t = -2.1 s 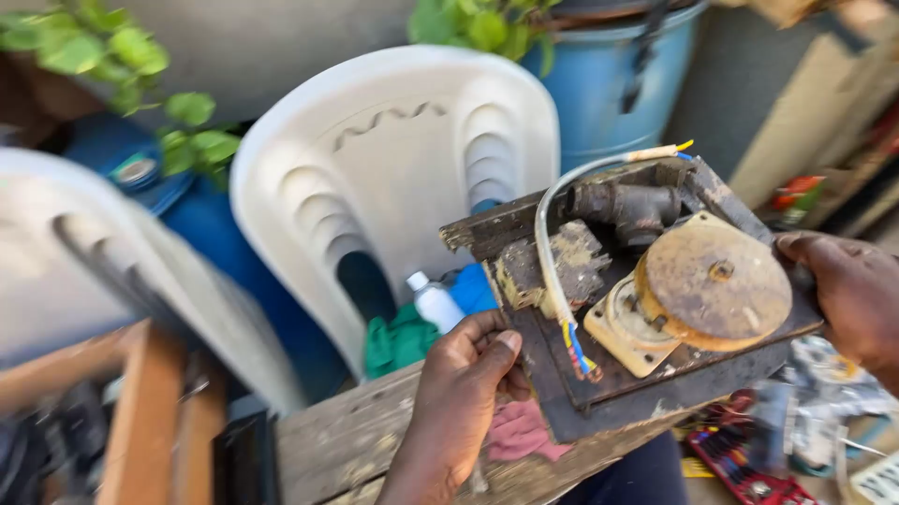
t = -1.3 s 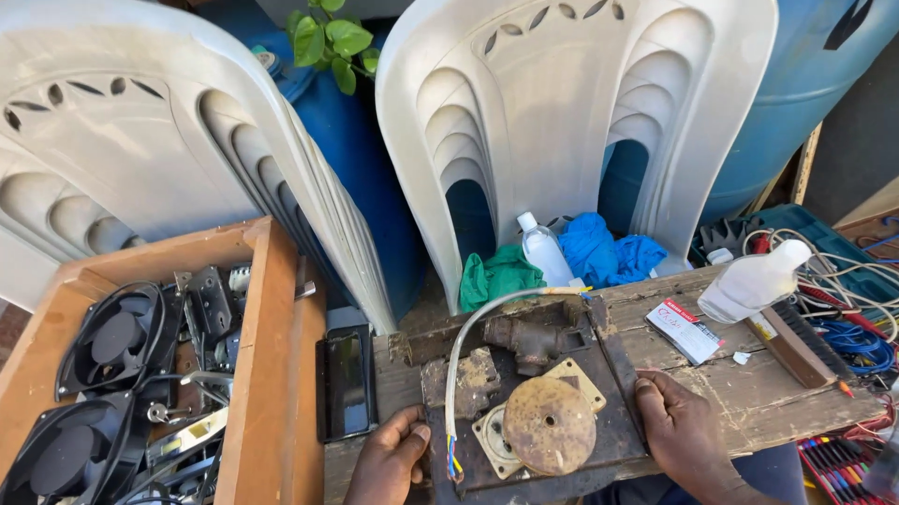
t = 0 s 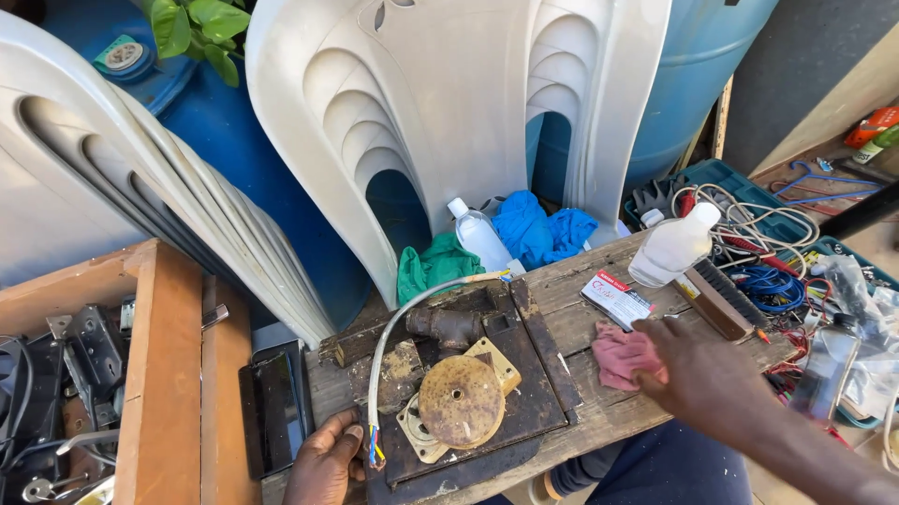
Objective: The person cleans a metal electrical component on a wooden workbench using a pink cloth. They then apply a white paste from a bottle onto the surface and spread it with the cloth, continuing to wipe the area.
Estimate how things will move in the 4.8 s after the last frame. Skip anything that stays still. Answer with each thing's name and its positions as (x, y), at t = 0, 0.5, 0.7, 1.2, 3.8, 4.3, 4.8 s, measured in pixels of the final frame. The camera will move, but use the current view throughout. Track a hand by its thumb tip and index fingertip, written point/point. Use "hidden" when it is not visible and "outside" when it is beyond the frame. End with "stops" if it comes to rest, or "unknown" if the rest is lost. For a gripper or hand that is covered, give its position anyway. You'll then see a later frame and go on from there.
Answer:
dark rusty metal plate: (469, 398) (465, 398) (461, 401) (464, 395) (427, 405) (441, 399) (445, 419)
round tan disc: (461, 401) (464, 393) (466, 392) (463, 390) (433, 414) (445, 407) (447, 423)
short grey cable: (388, 328) (389, 326) (389, 327) (389, 321) (357, 328) (372, 331) (378, 340)
cream electrical socket: (433, 419) (433, 415) (436, 414) (434, 412) (403, 433) (418, 429) (418, 448)
long rusty metal bracket: (400, 328) (401, 329) (401, 329) (400, 325) (358, 343) (379, 341) (386, 351)
small corroded metal block: (388, 373) (387, 371) (389, 371) (388, 366) (350, 391) (368, 384) (376, 395)
dark pipe fitting: (445, 327) (447, 324) (446, 323) (444, 322) (412, 336) (427, 333) (433, 341)
clear-handled tester screwdriver: hidden hidden hidden hidden (608, 267) (613, 332) (675, 323)
left hand: (357, 426)/(362, 413) (357, 422)/(362, 411) (358, 424)/(366, 411) (357, 421)/(357, 412) (318, 425)/(344, 460) (329, 420)/(344, 463) (568, 412)/(569, 371)
right hand: (634, 376)/(638, 322) (507, 488)/(528, 466) (495, 474)/(508, 458) (514, 452)/(532, 473) (610, 276)/(598, 267) (613, 351)/(618, 345) (677, 319)/(656, 309)

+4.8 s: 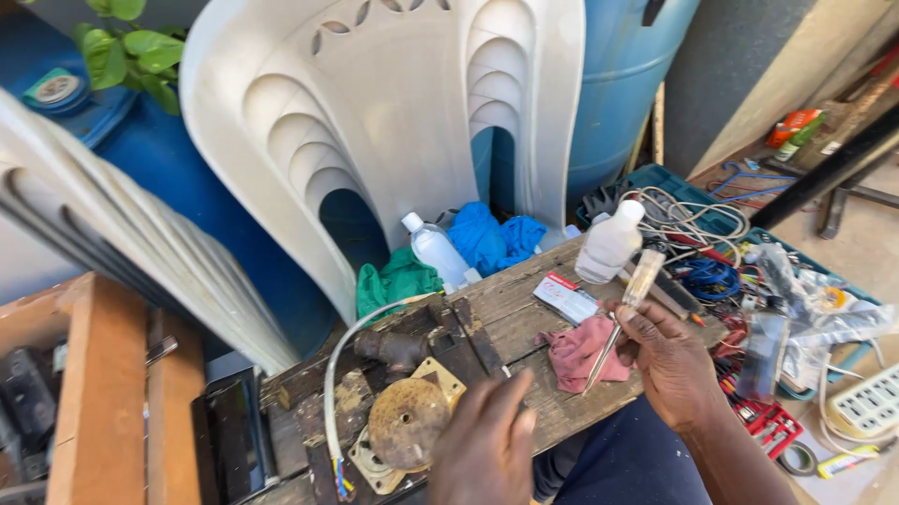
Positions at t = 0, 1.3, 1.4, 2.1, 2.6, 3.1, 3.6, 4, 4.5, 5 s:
pink cloth: (583, 353) (543, 382) (545, 378) (558, 423) (491, 395) (554, 387) (503, 403) (449, 387) (468, 401) (447, 406)
clear-handled tester screwdriver: (624, 317) (626, 335) (646, 331) (617, 405) (547, 421) (627, 377) (605, 358) (509, 374) (508, 341) (443, 372)
left hand: (529, 410)/(527, 371) (520, 372)/(537, 360) (519, 392)/(540, 365) (434, 359)/(511, 318) (425, 413)/(449, 279) (557, 427)/(526, 352) (498, 410)/(467, 365) (453, 390)/(466, 375) (460, 378)/(466, 388) (459, 385)/(461, 351)
right hand: (625, 314)/(607, 306) (625, 325)/(583, 337) (632, 330)/(604, 326) (563, 378)/(565, 363) (493, 396)/(483, 392) (561, 352)/(561, 337) (604, 331)/(572, 329) (545, 362)/(526, 370) (529, 393)/(517, 362) (469, 396)/(462, 351)

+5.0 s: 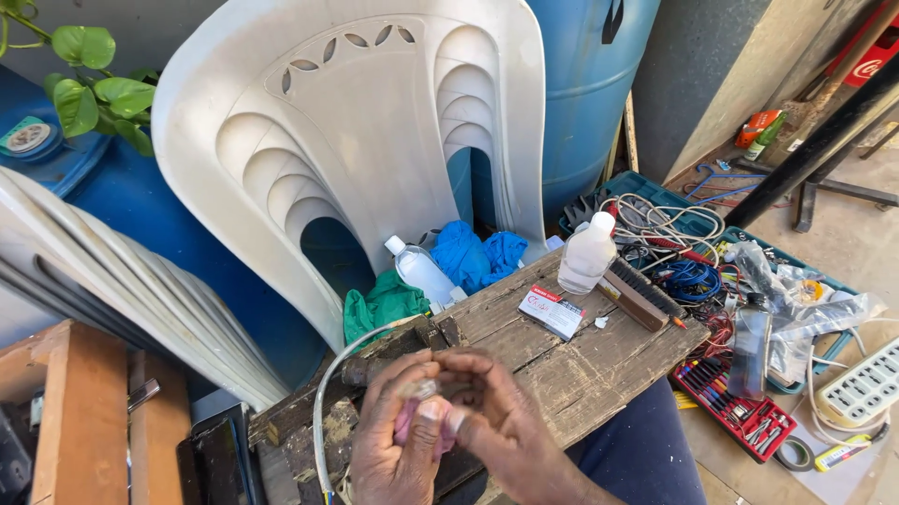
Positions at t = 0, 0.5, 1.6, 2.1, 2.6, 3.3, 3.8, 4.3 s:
dark rusty metal plate: (362, 414) (362, 414) (362, 414) (362, 414) (404, 451) (471, 412) stops
round tan disc: (390, 453) (390, 453) (390, 453) (390, 453) (400, 449) (480, 406) stops
short grey cable: (324, 380) (324, 380) (324, 380) (324, 380) (322, 387) (382, 351) stops
cream electrical socket: (367, 491) (367, 491) (367, 491) (367, 491) (373, 479) (446, 438) stops
long rusty metal bracket: (334, 386) (334, 386) (334, 386) (334, 386) (338, 379) (405, 348) stops
small corroded metal block: (323, 436) (323, 436) (323, 436) (323, 436) (329, 433) (401, 396) stops
dark pipe fitting: (368, 370) (368, 370) (368, 370) (368, 370) (382, 373) (452, 339) stops
pink cloth: (426, 424) (506, 363) (510, 366) (552, 349) stops
clear-handled tester screwdriver: (421, 390) (384, 375) (422, 378) (510, 340) (474, 366) (567, 352) (575, 347) (558, 338)
left hand: (437, 402)/(439, 367) (374, 395)/(378, 360) (429, 463)/(413, 425) (372, 475)/(370, 441) (268, 495)/(283, 478) (343, 438)/(338, 427) (388, 429)/(383, 452) (385, 469)/(384, 482)
right hand: (448, 412)/(440, 367) (525, 358)/(509, 351) (517, 380)/(508, 358) (535, 348)/(541, 365) (507, 376)/(514, 367) (559, 344)/(563, 349) (567, 345)/(572, 342) (566, 344)/(577, 342)

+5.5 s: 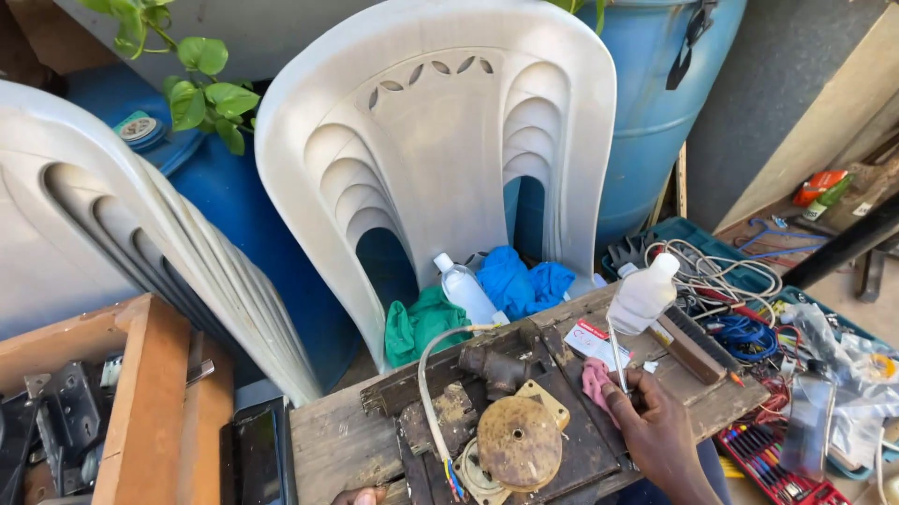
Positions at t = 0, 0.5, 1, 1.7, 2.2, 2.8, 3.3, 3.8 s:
round tan disc: (518, 442) (518, 442) (518, 442) (518, 442) (518, 447) (649, 369) stops
short grey cable: (423, 368) (423, 368) (423, 368) (423, 368) (423, 368) (423, 368) (418, 378) (433, 335)
clear-handled tester screwdriver: (618, 365) (615, 369) (606, 358) (619, 392) stops
right hand: (609, 388)/(609, 383) (606, 393)/(609, 384) (607, 374)/(617, 352) outside/(528, 387) outside/(524, 379) (627, 392)/(681, 341) (659, 400)/(681, 368) (663, 408)/(684, 377)

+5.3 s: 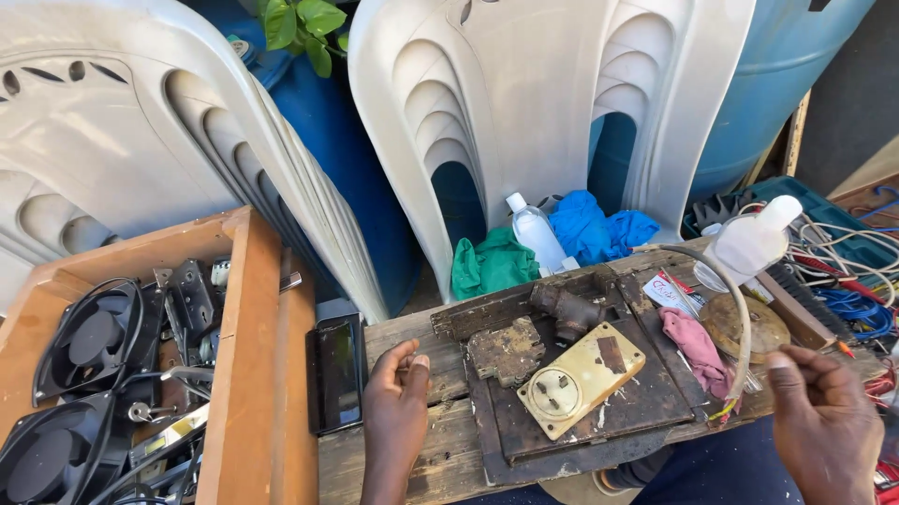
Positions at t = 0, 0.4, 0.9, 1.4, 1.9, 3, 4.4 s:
short grey cable: (733, 288) (733, 288) (733, 289) (732, 290) (732, 292) (717, 410) (725, 280)
long rusty metal bracket: (517, 303) (517, 303) (517, 303) (517, 303) (510, 297) (538, 237) (534, 260)
left hand: (422, 359)/(418, 341) (430, 350)/(409, 304) (436, 341)/(420, 299) (438, 340)/(421, 308) (418, 329)/(421, 325) (448, 276)/(445, 273) (499, 389)/(452, 310)
right hand: (771, 359)/(787, 352) (778, 379)/(779, 393) (721, 429)/(707, 406) (714, 406)/(699, 399) (750, 388)/(748, 376) (624, 204)/(622, 204) (752, 375)/(764, 330)

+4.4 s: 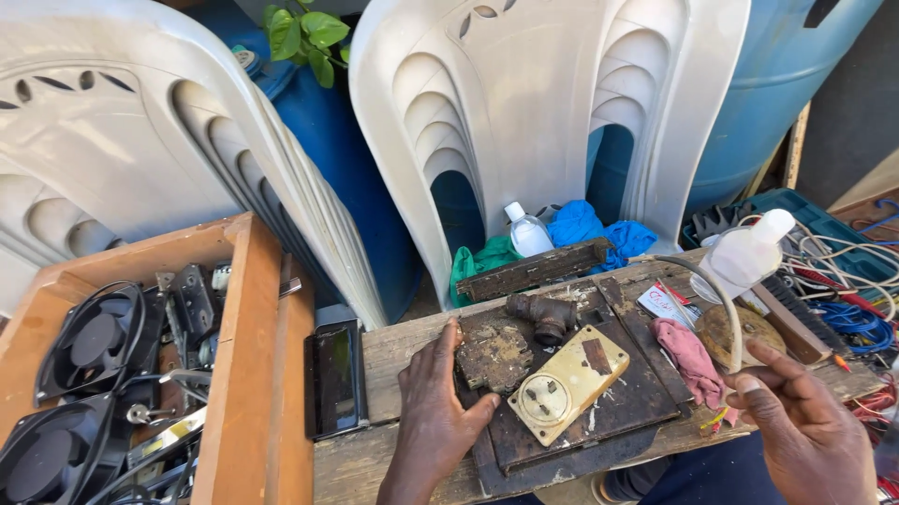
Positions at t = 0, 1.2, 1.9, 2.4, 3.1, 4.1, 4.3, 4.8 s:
cream electrical socket: (567, 384) (567, 384) (567, 384) (567, 384) (567, 384) (454, 407) (433, 410) (415, 470)
small corroded metal block: (493, 356) (413, 358) stops
left hand: (496, 398)/(450, 319) (445, 380)/(365, 340) (432, 396)/(368, 356) (431, 399)/(369, 355) (502, 452)/(476, 414) (414, 428)/(423, 403) (404, 434)/(390, 406) (431, 502)/(370, 465)
right hand: (748, 388)/(760, 343) (719, 357)/(748, 327) (758, 346)/(769, 335) (767, 349)/(769, 338) (729, 378)/(742, 360) (699, 387)/(725, 363) (703, 379)/(731, 357) (702, 372)/(727, 351)

